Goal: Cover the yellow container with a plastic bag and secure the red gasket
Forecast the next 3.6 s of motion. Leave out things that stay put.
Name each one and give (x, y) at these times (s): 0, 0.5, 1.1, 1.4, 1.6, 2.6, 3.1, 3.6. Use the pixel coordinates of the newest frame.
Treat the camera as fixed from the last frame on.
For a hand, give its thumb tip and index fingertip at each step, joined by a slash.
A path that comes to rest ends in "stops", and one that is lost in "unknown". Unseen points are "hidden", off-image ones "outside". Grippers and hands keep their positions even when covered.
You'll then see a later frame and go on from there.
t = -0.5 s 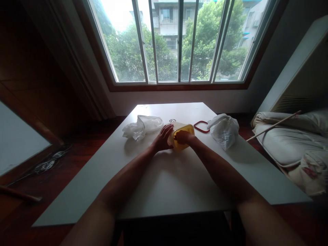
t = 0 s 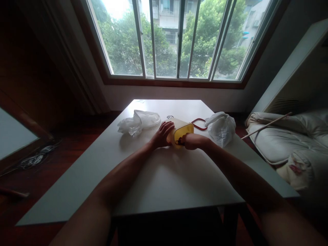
yellow plastic container: (181, 135) (179, 131) (177, 128) (176, 127) (175, 126) (177, 128) (173, 126) (173, 127)
purple cloth: (180, 141) (176, 135) (170, 128) (172, 135) (169, 132) (171, 126) (169, 122) hidden
left hand: (175, 143)/(175, 127) (173, 140)/(171, 123) (173, 140)/(165, 120) stops

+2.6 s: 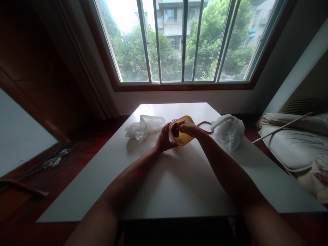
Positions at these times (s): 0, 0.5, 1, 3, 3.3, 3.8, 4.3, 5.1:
purple cloth: (175, 131) (174, 126) hidden hidden hidden (189, 142) (207, 126) (210, 139)
left hand: (179, 143)/(170, 123) (177, 141)/(167, 122) (177, 141)/(168, 123) (179, 143)/(175, 124) (180, 144)/(177, 126) (178, 142)/(174, 124) (177, 140)/(168, 121) (179, 140)/(163, 121)
right hand: (178, 130)/(174, 130) (179, 124)/(179, 120) (178, 125)/(179, 121) (175, 135)/(178, 132) unknown

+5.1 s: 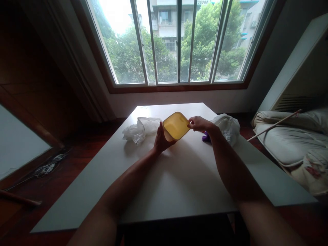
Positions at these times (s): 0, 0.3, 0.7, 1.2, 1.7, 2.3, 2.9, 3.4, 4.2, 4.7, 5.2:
translucent plastic bag: (141, 129) (141, 129) (141, 129) (144, 125) (152, 117) (156, 121) (162, 125) (162, 125) (166, 122) (162, 123) (171, 126)
left hand: (177, 140)/(161, 122) (174, 137)/(160, 121) (160, 132)/(157, 125) (149, 119)/(145, 123) (154, 102)/(152, 94) (164, 117)/(157, 91) (146, 120)/(147, 115) (158, 115)/(152, 120) (158, 110)/(152, 109) (152, 103)/(147, 106) (155, 108)/(151, 104)
right hand: (188, 127)/(188, 126) (187, 124)/(188, 127) (189, 118)/(191, 117) (188, 114)/(190, 115) (165, 123)/(165, 110) (170, 114)/(171, 116) (201, 93)/(195, 96) (189, 97)/(189, 101) (184, 103)/(188, 95) (176, 110)/(180, 114) (188, 107)/(190, 104)

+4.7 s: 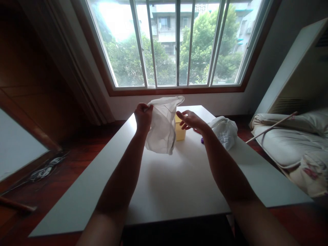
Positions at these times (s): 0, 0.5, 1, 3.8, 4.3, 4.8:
yellow plastic container: (180, 129) (180, 129) (180, 129) (176, 133) (178, 137) (177, 134)
translucent plastic bag: (162, 125) (170, 129) (169, 125) hidden hidden (183, 127)
left hand: (152, 106)/(148, 109) (156, 111)/(151, 107) (138, 120)/(136, 117) (179, 142)/(175, 113) (182, 145)/(182, 115) (177, 134)/(172, 113)
right hand: (175, 113)/(179, 116) (187, 109)/(189, 107) (209, 101)/(212, 101) unknown

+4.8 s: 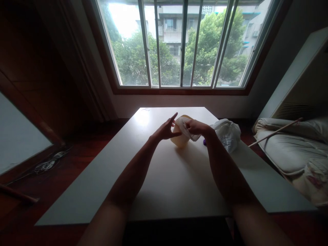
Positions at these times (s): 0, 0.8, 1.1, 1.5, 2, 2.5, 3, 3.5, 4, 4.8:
yellow plastic container: (180, 135) (181, 132) (181, 132) (181, 132) (181, 132) (177, 138) (174, 143) stops
translucent plastic bag: (187, 128) (181, 122) (181, 122) (182, 126) (181, 127) (176, 133) (173, 133) (174, 135) (174, 136) (176, 137)
left hand: (181, 135)/(177, 113) (169, 125)/(171, 125) (172, 127)/(167, 128) (174, 135)/(166, 136) (169, 121)/(168, 118) (172, 126)/(169, 123) (161, 120)/(159, 121) (160, 119)/(161, 119) (182, 129)/(178, 133) (179, 132)/(173, 138)
right hand: (184, 132)/(182, 130) (190, 117)/(187, 115) (197, 121)/(194, 120) (196, 125)/(195, 121) (194, 121)/(193, 116) (186, 126)/(186, 126) (190, 124)/(192, 126) (190, 128)/(187, 129) (187, 119)/(187, 121) (185, 124)/(185, 124)

